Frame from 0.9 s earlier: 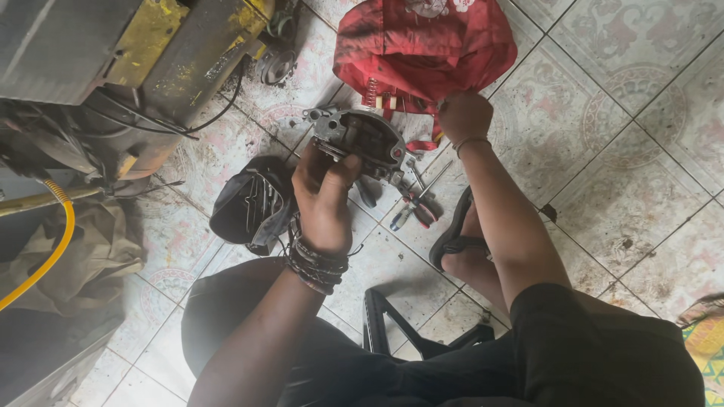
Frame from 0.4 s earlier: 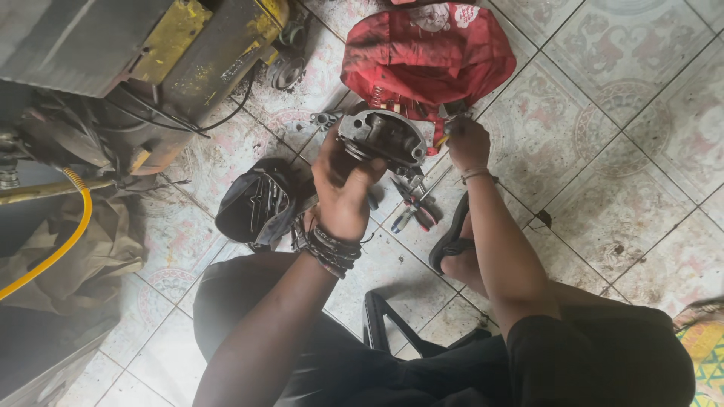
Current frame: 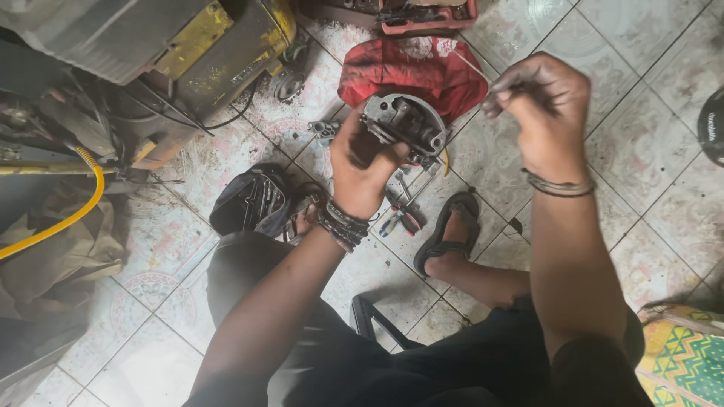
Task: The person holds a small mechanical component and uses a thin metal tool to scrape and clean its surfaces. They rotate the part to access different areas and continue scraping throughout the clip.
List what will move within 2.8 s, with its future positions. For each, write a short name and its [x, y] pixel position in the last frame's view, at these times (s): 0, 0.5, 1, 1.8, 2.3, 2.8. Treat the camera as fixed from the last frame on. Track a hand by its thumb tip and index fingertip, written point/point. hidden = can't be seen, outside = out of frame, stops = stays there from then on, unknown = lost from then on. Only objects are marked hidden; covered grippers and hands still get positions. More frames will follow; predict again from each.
gray metal engine component: [404, 125] [418, 122] [416, 123] [436, 144] stops
thin metal scraping tool: [475, 70] [471, 101] [467, 139] [440, 151] stops
left hand: [406, 145]/[377, 99] [423, 134]/[397, 91] [427, 139]/[403, 96] [447, 176]/[429, 105] [451, 179]/[436, 109] [448, 180]/[435, 111]
right hand: [506, 87]/[498, 89] [501, 153]/[496, 143] [487, 144]/[474, 139] [472, 164]/[458, 162] [463, 168]/[449, 165] [461, 164]/[446, 164]

